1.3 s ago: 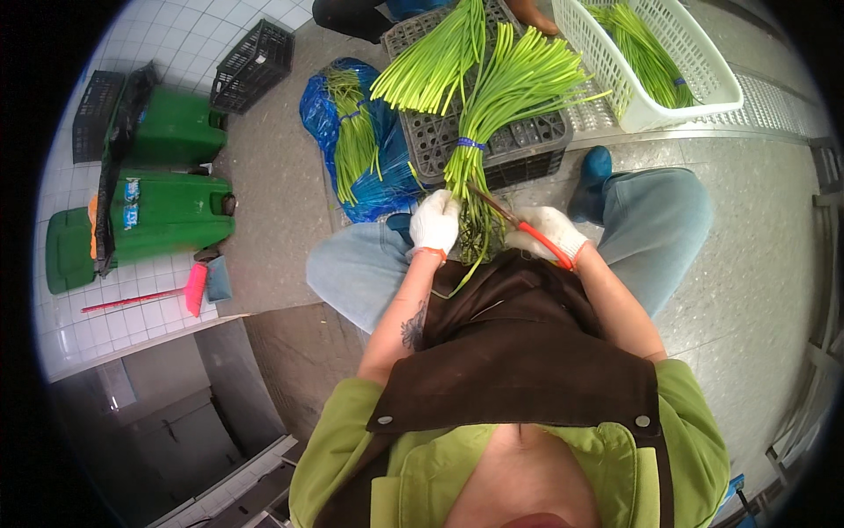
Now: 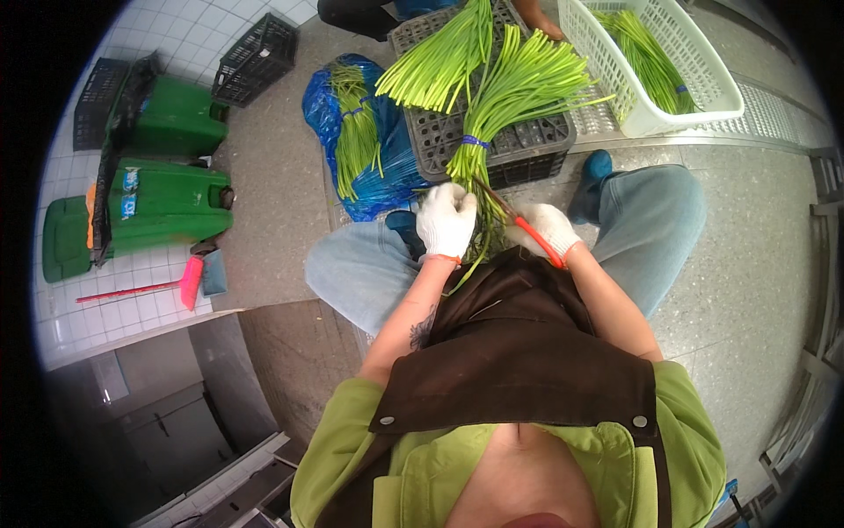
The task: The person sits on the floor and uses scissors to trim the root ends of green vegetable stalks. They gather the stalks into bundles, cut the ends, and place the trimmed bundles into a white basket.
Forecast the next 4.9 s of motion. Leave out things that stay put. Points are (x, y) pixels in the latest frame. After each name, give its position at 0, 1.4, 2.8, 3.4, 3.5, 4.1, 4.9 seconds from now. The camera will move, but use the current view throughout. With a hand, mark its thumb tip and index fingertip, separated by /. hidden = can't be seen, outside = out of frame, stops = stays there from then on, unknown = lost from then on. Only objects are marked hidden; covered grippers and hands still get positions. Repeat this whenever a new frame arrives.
orange-handled scissors: (517, 220) (551, 131) (529, 189) (538, 196) (535, 199) (523, 207) (516, 203)
banded bundle of green stalks: (494, 114) (520, 95) (518, 103) stops
left hand: (471, 198)/(460, 193) (431, 153)/(443, 150) (484, 145)/(485, 146) (455, 196)/(443, 192) (458, 192)/(445, 186) (468, 178)/(466, 169) (468, 165)/(464, 160)
right hand: (510, 228)/(518, 222) (526, 110)/(534, 114) (518, 179)/(517, 200) (516, 199)/(520, 205) (515, 201)/(520, 206) (504, 208)/(513, 213) (498, 208)/(505, 213)

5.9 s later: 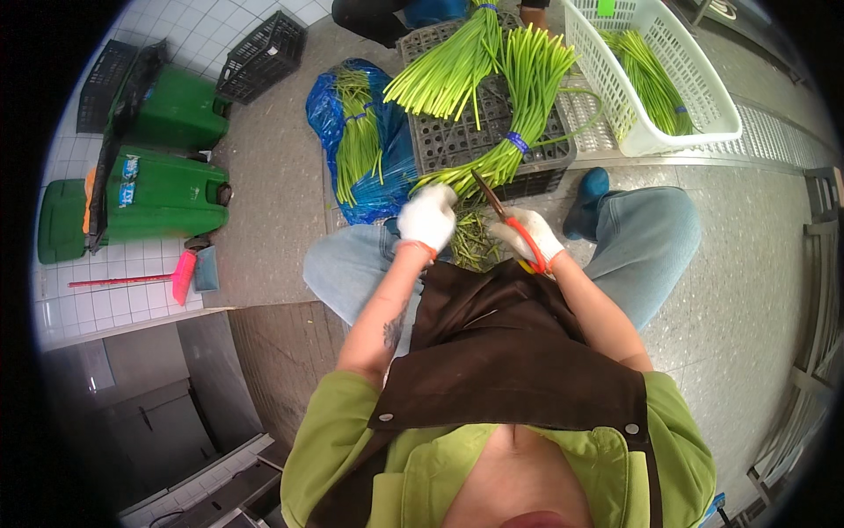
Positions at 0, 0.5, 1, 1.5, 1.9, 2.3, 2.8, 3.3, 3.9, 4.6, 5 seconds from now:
orange-handled scissors: (509, 222) (498, 224) (488, 236) (500, 205) (496, 212) (496, 211) (508, 226) (513, 227) (497, 224) (505, 224) (508, 226)
left hand: (444, 205)/(450, 198) (442, 186)/(442, 175) (432, 202)/(428, 197) (442, 179)/(437, 172) (439, 167)/(439, 166) (436, 182)/(435, 180) (459, 193)/(451, 186) (465, 210)/(464, 203) (450, 188)/(443, 186) (460, 183)/(455, 177) (463, 198)/(458, 196)
right hand: (494, 229)/(498, 233) (483, 236)/(492, 227) (475, 246)/(485, 240) (480, 211)/(484, 217) (482, 217)/(490, 230) (480, 215)/(486, 223) (496, 237)/(502, 241) (502, 233)/(507, 235) (488, 235)/(494, 230) (494, 232)/(499, 234) (496, 237)/(499, 238)

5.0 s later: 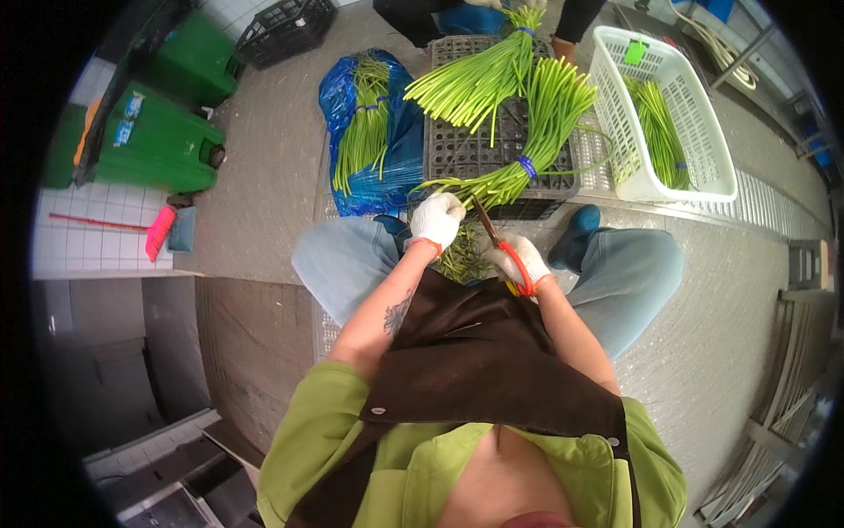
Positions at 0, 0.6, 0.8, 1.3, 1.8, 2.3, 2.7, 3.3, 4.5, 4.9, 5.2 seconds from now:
orange-handled scissors: (501, 246) (496, 244) (490, 232) (487, 232) (489, 233) (512, 214) (518, 222) (502, 222) (511, 223) (527, 216) (513, 219)
left hand: (462, 210)/(457, 207) (442, 200)/(430, 185) (450, 190)/(439, 170) (456, 201)/(448, 203) (463, 213)/(456, 215) (432, 176)/(442, 172) (458, 181)/(460, 181) (460, 181)/(457, 181) (452, 214)/(442, 197) (484, 213)/(478, 208) (481, 211)/(474, 205)
right hand: (488, 253)/(489, 255) (481, 252)/(486, 253) (478, 240)/(483, 247) (476, 241)/(480, 250) (475, 242)/(481, 250) (497, 217)/(501, 227) (506, 227)/(515, 239) (488, 228)/(489, 236) (497, 230)/(501, 232) (508, 208)/(514, 209) (499, 208)/(512, 205)

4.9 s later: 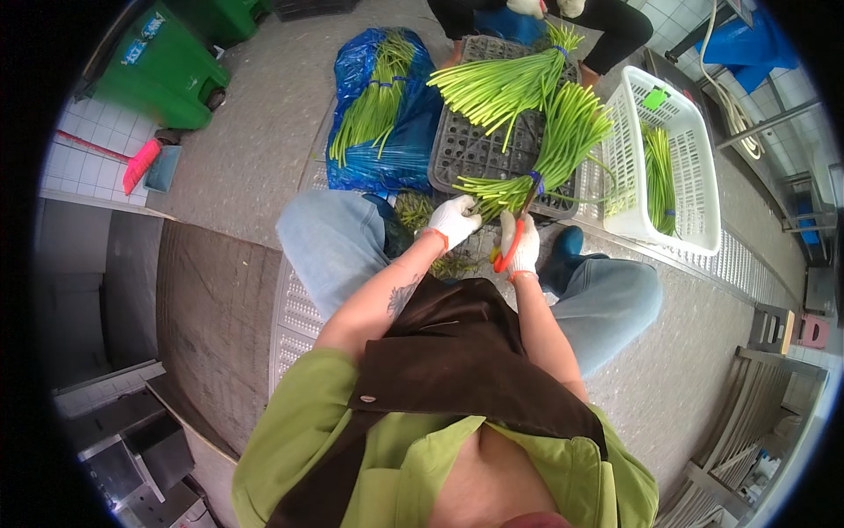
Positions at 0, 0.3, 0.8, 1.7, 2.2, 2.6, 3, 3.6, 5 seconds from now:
orange-handled scissors: (518, 227) (505, 228) (512, 226) (524, 240) (487, 264) (487, 265) (486, 266) (490, 241) (512, 263)
left hand: (479, 215)/(473, 209) (477, 213)/(469, 205) (469, 215)/(463, 210) (447, 235)/(440, 213) (455, 225)/(451, 201) (448, 212)/(445, 209) (443, 243)/(440, 237) (445, 203)/(443, 203) (474, 215)/(473, 222)
right hand: (502, 215)/(507, 218) (494, 214)/(506, 214) (499, 207)/(506, 202) (510, 233)/(524, 227) (470, 267)/(477, 261) (473, 267)/(481, 269) (471, 270)/(481, 271) (477, 243)/(485, 247) (500, 264)/(508, 265)

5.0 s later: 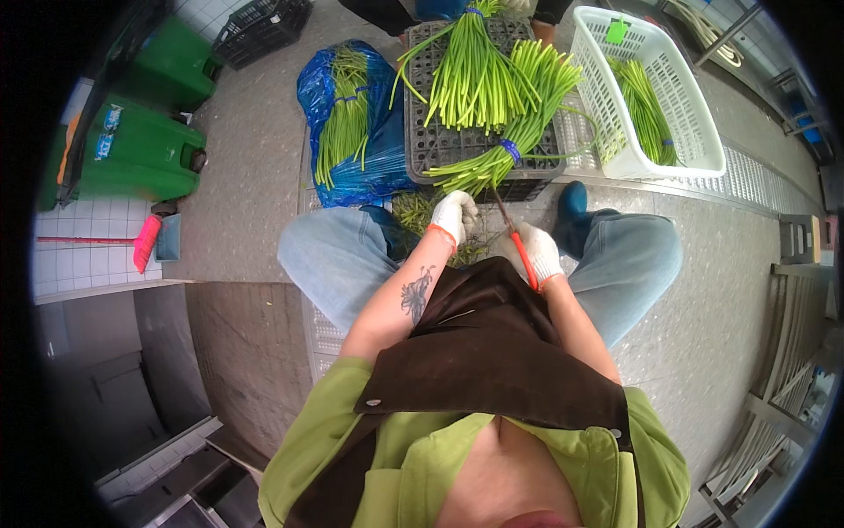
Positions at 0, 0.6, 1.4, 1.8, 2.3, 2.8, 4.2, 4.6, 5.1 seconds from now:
orange-handled scissors: (514, 235) (512, 236) (508, 216) (501, 242) (499, 245) (491, 243) (514, 231) stops
left hand: (465, 198)/(467, 205) (446, 219)/(448, 223) (407, 215)/(411, 223) (450, 218)/(437, 208) (451, 216)/(444, 212) (452, 224)/(442, 213) (485, 195)/(472, 189) (477, 196)/(470, 196) (475, 212)/(465, 215)
right hand: (502, 239)/(512, 238) (498, 240)/(506, 239) (495, 218)/(502, 219) (490, 252)/(498, 248) (490, 251)/(497, 249) (484, 248)/(493, 244) (510, 229)/(515, 229) (510, 235)/(516, 232) (504, 229)/(508, 228)

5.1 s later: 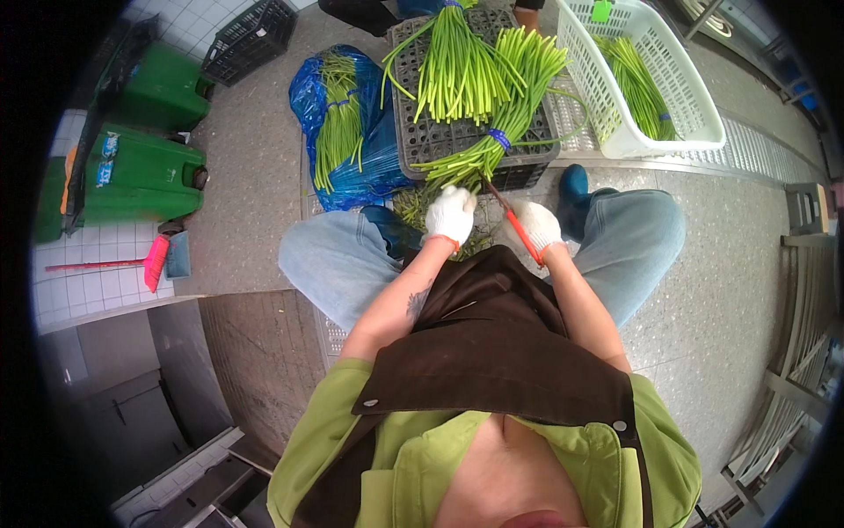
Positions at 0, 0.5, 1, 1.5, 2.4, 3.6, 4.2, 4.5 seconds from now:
orange-handled scissors: (510, 216) (503, 220) (504, 226) (500, 225) (498, 225) (506, 231) (500, 231) (496, 230)
left hand: (475, 203)/(466, 207) (454, 186)/(449, 184) (466, 188)/(443, 180) (459, 188)/(453, 188) (460, 212)/(451, 208) (428, 230)/(440, 221) (452, 231)/(456, 235) (449, 231)/(449, 234)
right hand: (505, 217)/(510, 216) (501, 220)/(507, 219) (500, 224)/(507, 224) (496, 227)/(503, 225) (494, 225)/(498, 224) (495, 240)/(496, 231) stops

